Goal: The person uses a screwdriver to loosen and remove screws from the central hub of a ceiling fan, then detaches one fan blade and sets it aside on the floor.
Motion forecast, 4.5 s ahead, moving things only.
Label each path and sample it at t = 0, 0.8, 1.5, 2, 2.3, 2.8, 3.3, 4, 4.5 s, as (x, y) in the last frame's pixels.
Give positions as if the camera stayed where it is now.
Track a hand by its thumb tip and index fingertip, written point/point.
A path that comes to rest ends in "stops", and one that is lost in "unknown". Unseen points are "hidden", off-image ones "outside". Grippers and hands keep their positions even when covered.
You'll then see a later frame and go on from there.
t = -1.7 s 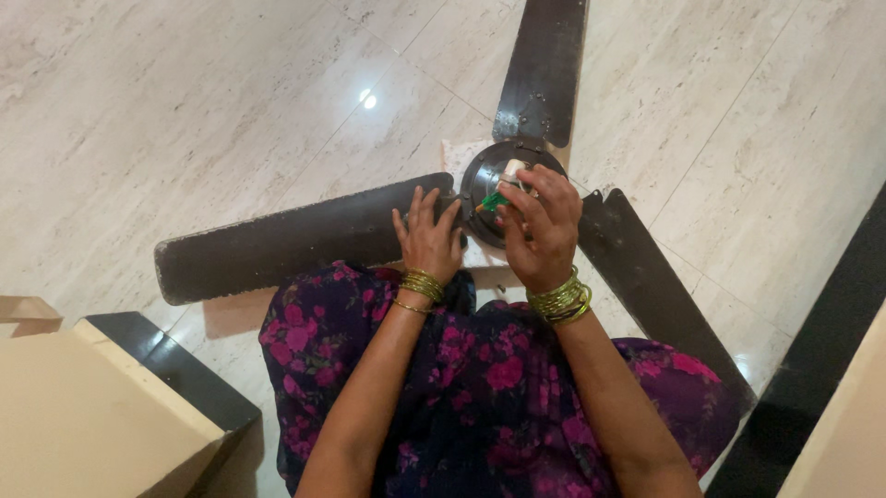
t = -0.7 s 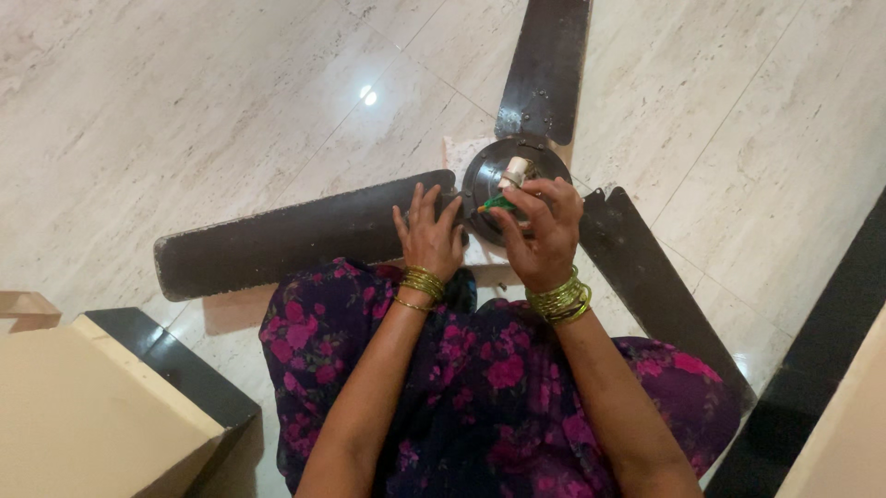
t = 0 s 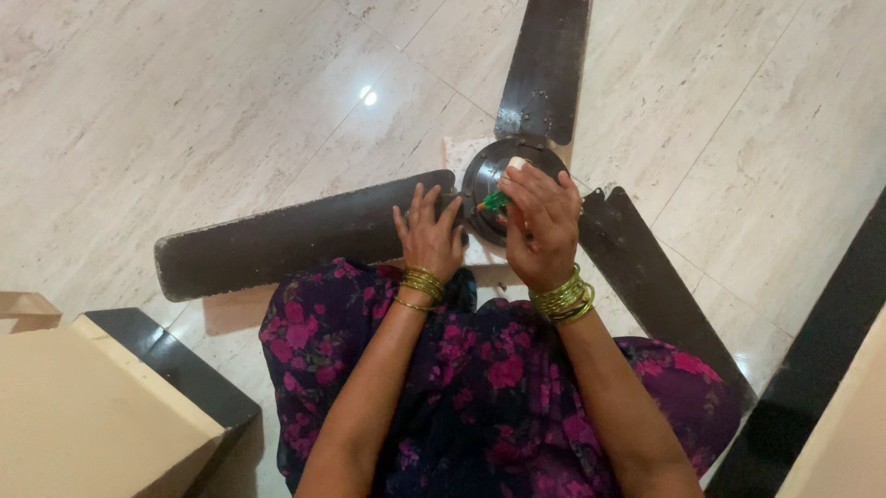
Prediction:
green-handled screwdriver: (494, 202) (493, 205) (495, 202) (491, 202) (499, 199) (525, 200) (551, 206) (538, 209) (506, 176)
left hand: (459, 231)/(459, 201) (459, 231)/(459, 201) (459, 231)/(459, 200) (458, 230)/(458, 200) (459, 231)/(459, 201) (476, 223)/(474, 199) (493, 267)/(491, 263) (509, 289)/(506, 290) (465, 245)/(463, 227)
right hand: (509, 202)/(501, 182) (507, 205)/(505, 187) (510, 202)/(505, 184) (505, 204)/(501, 190) (514, 199)/(516, 182) (544, 194)/(551, 184) (579, 194)/(585, 182) (548, 198)/(563, 182) (517, 165)/(530, 151)

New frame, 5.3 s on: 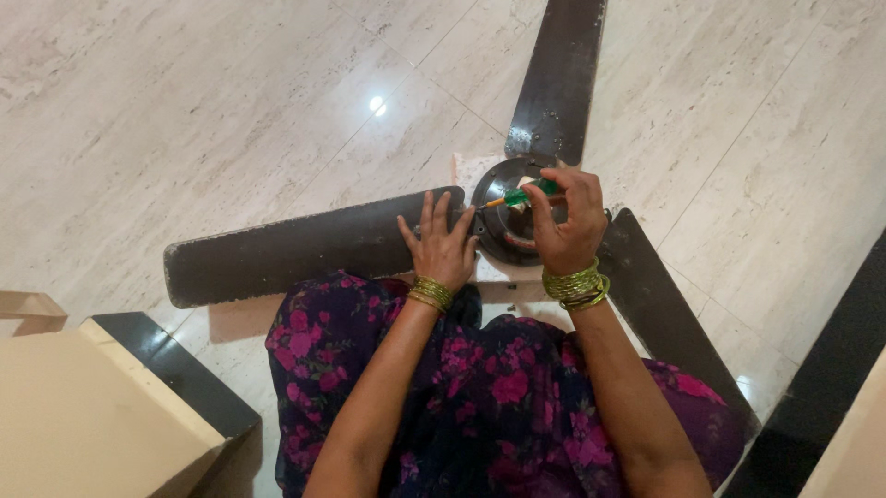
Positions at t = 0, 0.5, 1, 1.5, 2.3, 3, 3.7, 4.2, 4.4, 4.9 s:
right hand: (528, 185)/(544, 170) (525, 185)/(542, 172) (518, 191)/(539, 162) (522, 189)/(550, 162) (520, 186)/(549, 155) (513, 190)/(541, 159) stops

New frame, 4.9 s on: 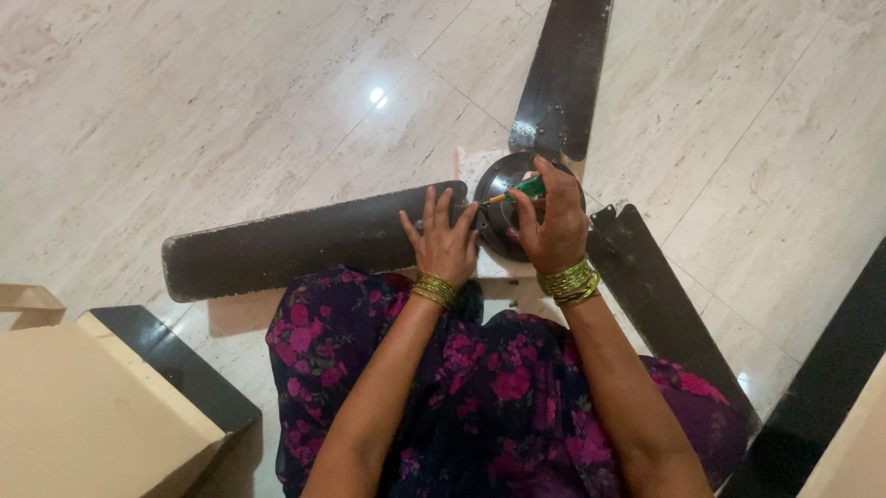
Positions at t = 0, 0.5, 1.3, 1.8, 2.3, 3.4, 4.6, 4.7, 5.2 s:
green-handled screwdriver: (516, 191) (516, 190) (512, 191) (496, 197) (502, 195) (501, 193) (505, 193) (508, 191) (500, 193)
left hand: (474, 236)/(475, 207) (474, 235)/(475, 206) (472, 236)/(474, 207) (473, 234)/(473, 204) (473, 233)/(474, 203) (487, 258)/(482, 255) stops
right hand: (514, 188)/(538, 158) (512, 189)/(535, 158) (507, 190)/(526, 154) (503, 203)/(492, 174) (511, 188)/(509, 164) (511, 188)/(516, 174) (521, 187)/(519, 166) (521, 184)/(523, 162) (499, 198)/(505, 172)

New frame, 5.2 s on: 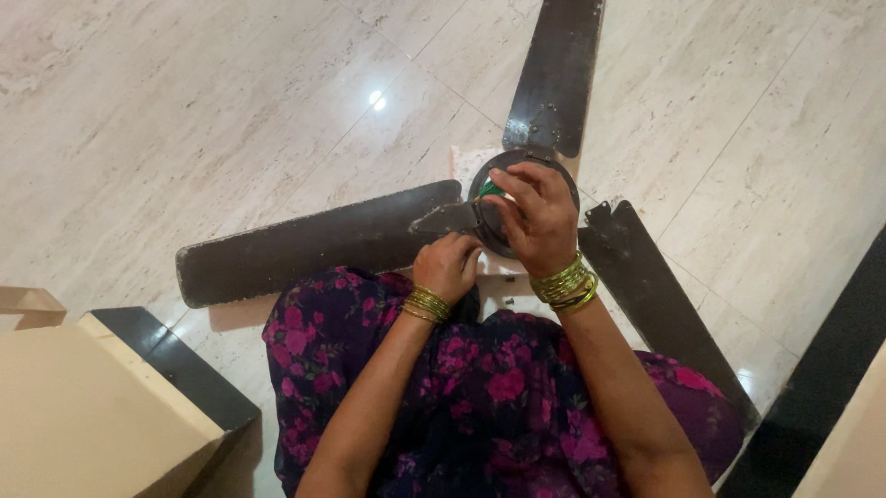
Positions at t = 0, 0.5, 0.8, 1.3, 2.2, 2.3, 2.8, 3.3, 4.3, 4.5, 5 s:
right hand: (491, 196)/(496, 169) (509, 187)/(506, 170) (512, 192)/(505, 168) (493, 192)/(500, 166) (486, 200)/(483, 180) (477, 206)/(485, 182) (509, 191)/(500, 169) (504, 187)/(506, 172) (515, 184)/(514, 168) (511, 185)/(509, 168) (510, 193)/(502, 175)

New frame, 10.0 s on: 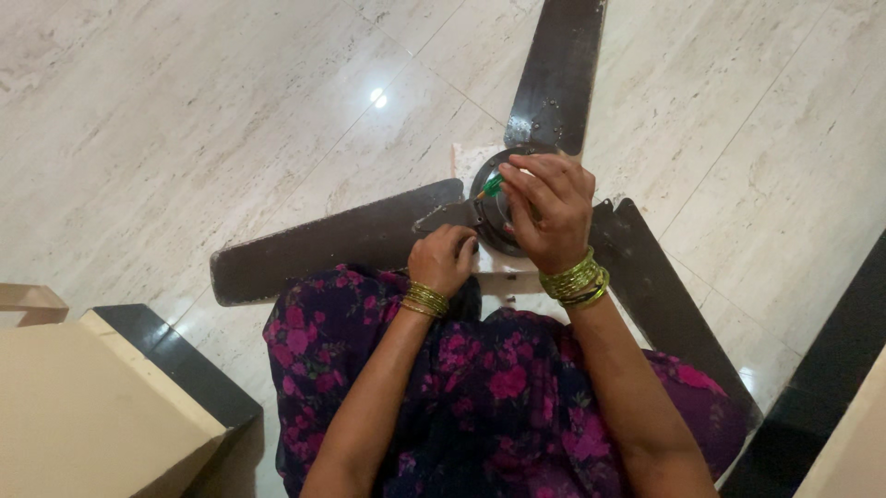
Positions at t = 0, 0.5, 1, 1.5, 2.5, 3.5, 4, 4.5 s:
left hand: (475, 239)/(472, 236) (473, 239)/(473, 235) (473, 239)/(473, 235) (473, 237)/(472, 234) (472, 237)/(471, 235) (464, 229)/(462, 224) (458, 230)/(455, 213) (454, 234)/(451, 214)

